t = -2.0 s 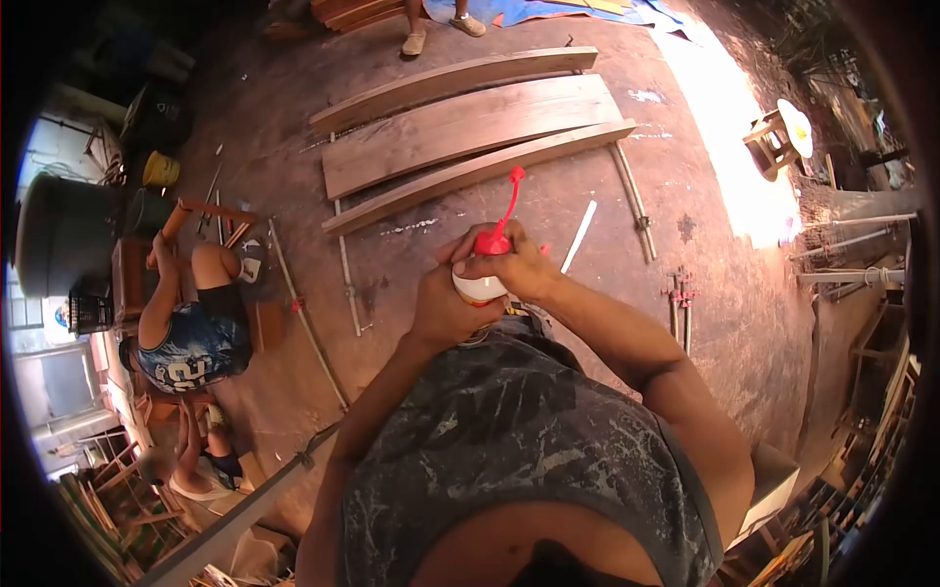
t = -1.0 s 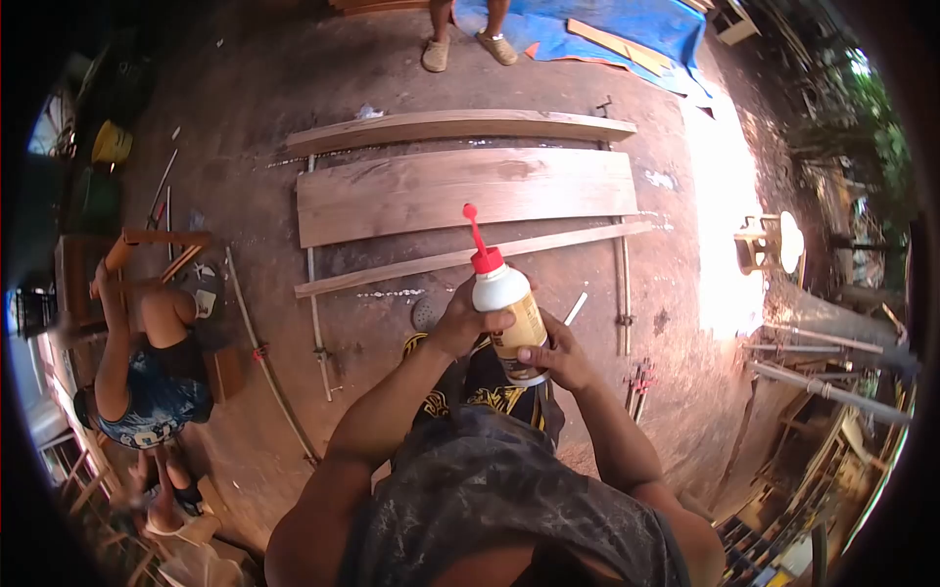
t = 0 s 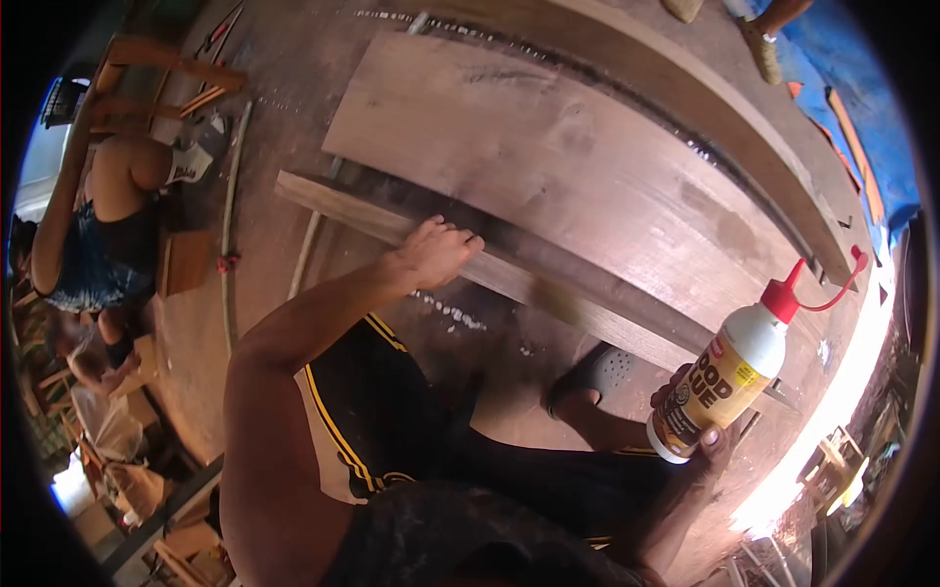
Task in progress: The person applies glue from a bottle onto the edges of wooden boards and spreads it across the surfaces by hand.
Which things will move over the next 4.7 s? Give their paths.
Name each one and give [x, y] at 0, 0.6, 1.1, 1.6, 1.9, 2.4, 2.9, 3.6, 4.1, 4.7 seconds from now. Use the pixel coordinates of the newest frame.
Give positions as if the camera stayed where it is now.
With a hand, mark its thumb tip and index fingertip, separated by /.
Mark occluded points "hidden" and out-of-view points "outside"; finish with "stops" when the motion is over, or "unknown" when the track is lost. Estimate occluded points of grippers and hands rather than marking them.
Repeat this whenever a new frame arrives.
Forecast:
white wood glue bottle with red cap: [721, 377] [540, 19] outside outside outside outside outside outside outside outside
left hand: [452, 269]/[473, 243] [365, 171]/[353, 151] [358, 172]/[348, 156] [359, 172]/[350, 156] [358, 170]/[351, 156] [359, 171]/[354, 154] [358, 170]/[352, 157] [360, 171]/[354, 160] stops
right hand: [711, 431]/[700, 360] [531, 42]/[568, 31] outside outside outside outside outside outside outside outside

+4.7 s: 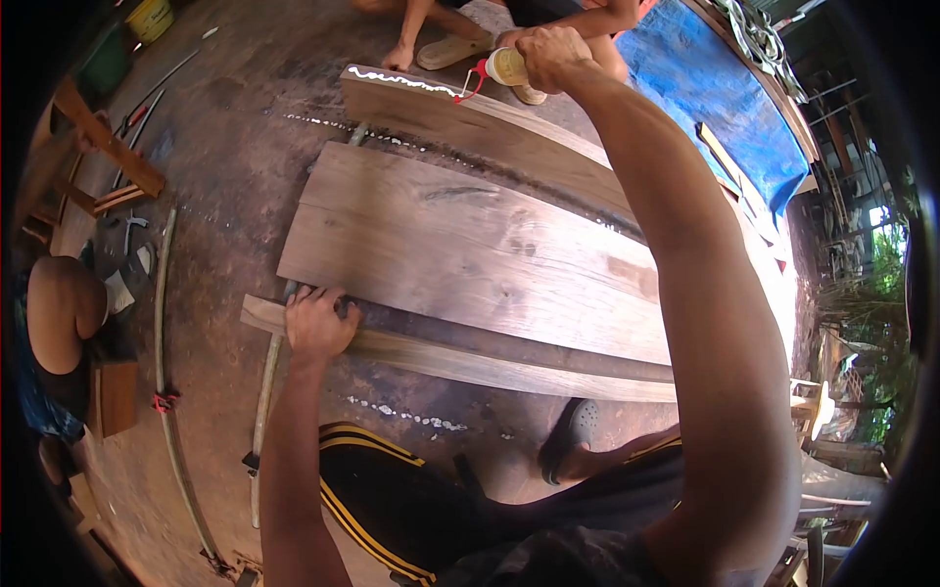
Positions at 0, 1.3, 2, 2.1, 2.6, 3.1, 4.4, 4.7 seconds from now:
white wood glue bottle with red cap: [519, 65] [599, 92] [643, 135] [647, 139] [665, 148] [688, 164] [724, 203] [732, 213]
left hand: [350, 307]/[342, 295] [347, 308]/[344, 295] [384, 348]/[378, 317] [409, 385]/[407, 353] [539, 512]/[526, 494] [486, 505]/[481, 479] [504, 480]/[500, 451] [508, 470]/[507, 440]
right hand: [541, 69]/[531, 57] [616, 103]/[615, 88] [651, 161]/[661, 139] [665, 150]/[660, 136] [682, 158]/[676, 147] [700, 172]/[696, 160] [735, 212]/[731, 199] [743, 221]/[739, 210]

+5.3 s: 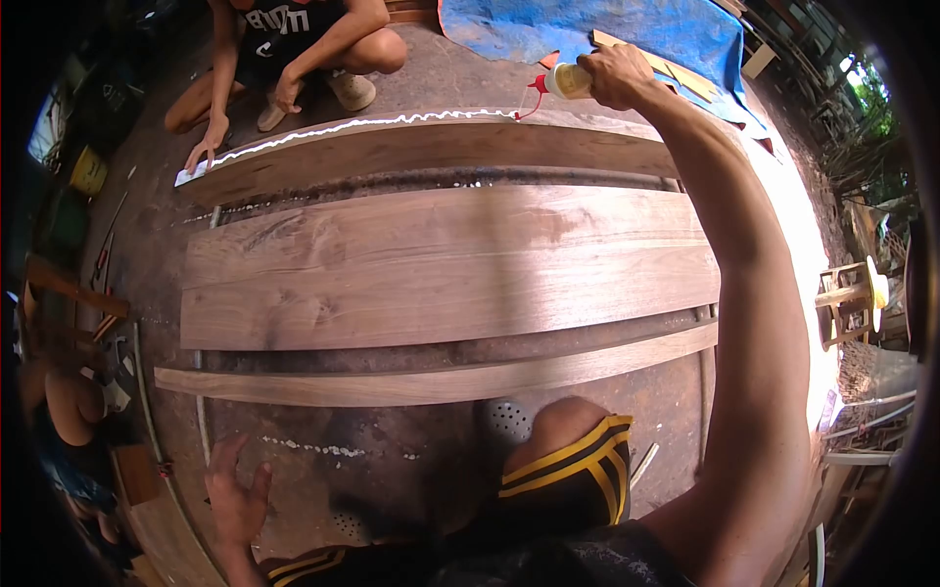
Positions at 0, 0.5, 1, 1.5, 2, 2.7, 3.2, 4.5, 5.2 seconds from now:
white wood glue bottle with red cap: [580, 79] [605, 85] [626, 93] [646, 101] [666, 106] [683, 112] [691, 115] hidden hidden
left hand: [263, 475]/[245, 441] [262, 470]/[247, 437] [266, 467]/[250, 435] [272, 458]/[258, 425] [269, 436]/[260, 404] [256, 425]/[249, 395] [350, 377]/[341, 329] [570, 295]/[561, 255] [570, 293]/[561, 254]
right hand: [602, 80]/[586, 67] [627, 87]/[615, 78] [646, 94]/[636, 85] [665, 104]/[655, 95] [684, 112]/[675, 100] [699, 120]/[691, 108] [705, 126]/[699, 111] unknown

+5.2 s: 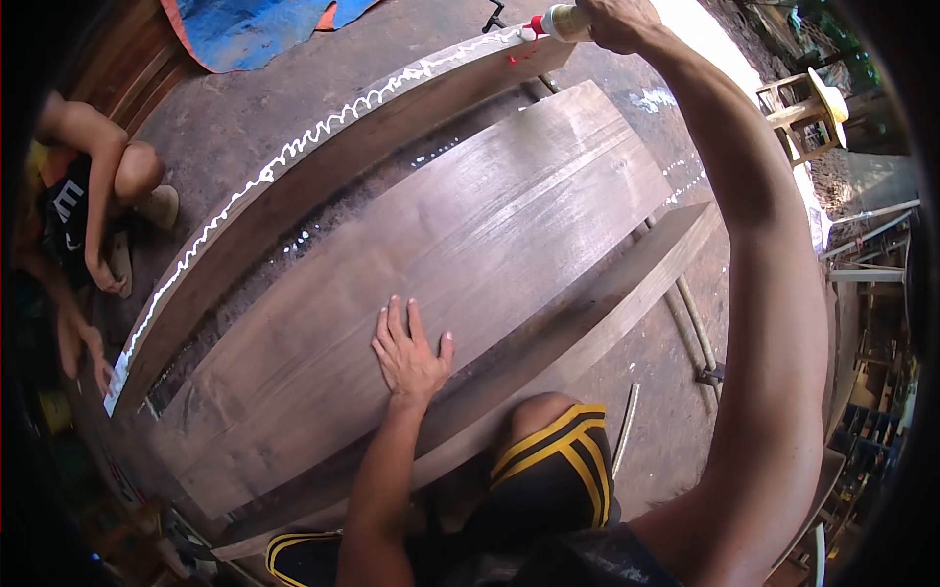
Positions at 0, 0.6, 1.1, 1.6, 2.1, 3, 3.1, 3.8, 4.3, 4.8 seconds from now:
white wood glue bottle with red cap: hidden hidden hidden [618, 12] [622, 19] [559, 31] [550, 33] [694, 216] [740, 299] [414, 550]

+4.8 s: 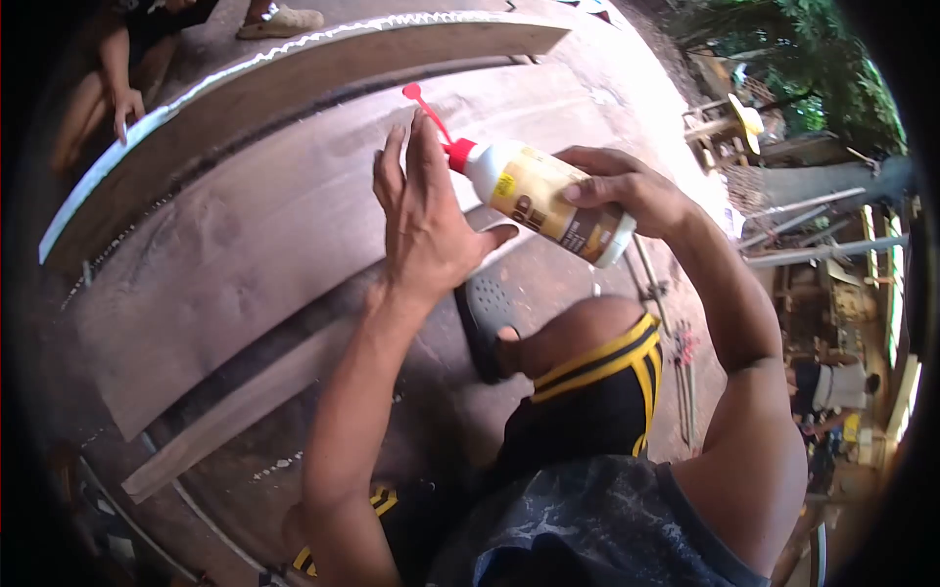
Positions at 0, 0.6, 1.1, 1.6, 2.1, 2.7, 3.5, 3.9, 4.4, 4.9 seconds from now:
white wood glue bottle with red cap: [546, 198] [661, 210] [702, 136] [688, 143] [682, 143] [681, 143] [669, 145] [652, 144] [630, 144] [591, 153]
left hand: [507, 228]/[439, 118] [646, 228]/[644, 161] [695, 154]/[693, 140] [687, 156]/[686, 149] [679, 153]/[680, 148] [676, 156]/[676, 147] [662, 157]/[663, 147] [646, 161]/[645, 148] [623, 165]/[616, 150] [587, 178]/[572, 160]
right hand: [571, 190]/[550, 166] [657, 250]/[662, 167] [702, 138]/[697, 121] [683, 142]/[685, 132] unknown

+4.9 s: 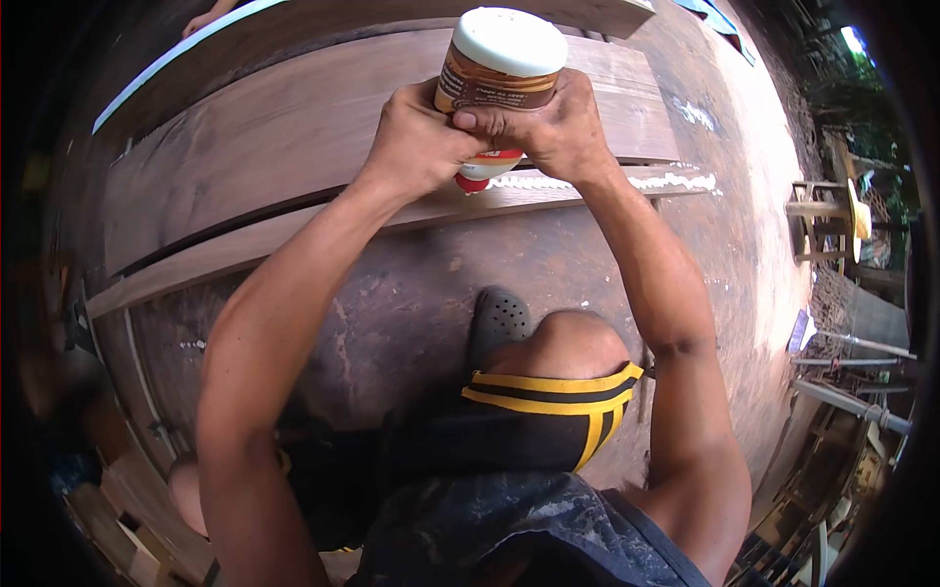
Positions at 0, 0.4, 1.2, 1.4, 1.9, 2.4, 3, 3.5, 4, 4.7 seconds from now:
white wood glue bottle with red cap: [495, 94] [391, 108] [191, 165] [186, 176] [271, 130] [109, 246] [139, 207] [82, 271] [55, 313] [53, 325]
left hand: [491, 135]/[483, 109] [402, 148]/[392, 129] [216, 187]/[213, 167] [210, 192]/[207, 174] [287, 163]/[285, 144] [127, 250]/[128, 240] [155, 225]/[156, 207] [96, 272]/[93, 262] [58, 304]/[53, 292] [46, 316]/[39, 309]
right hand: [459, 128]/[471, 86] [353, 155]/[369, 107] [156, 217]/[171, 167] [154, 219]/[172, 169] [227, 179]/[250, 131] [89, 286]/[97, 234] [124, 241]/[134, 209] [70, 304]/[69, 276] [44, 337]/[40, 313] [39, 341]/[35, 323]

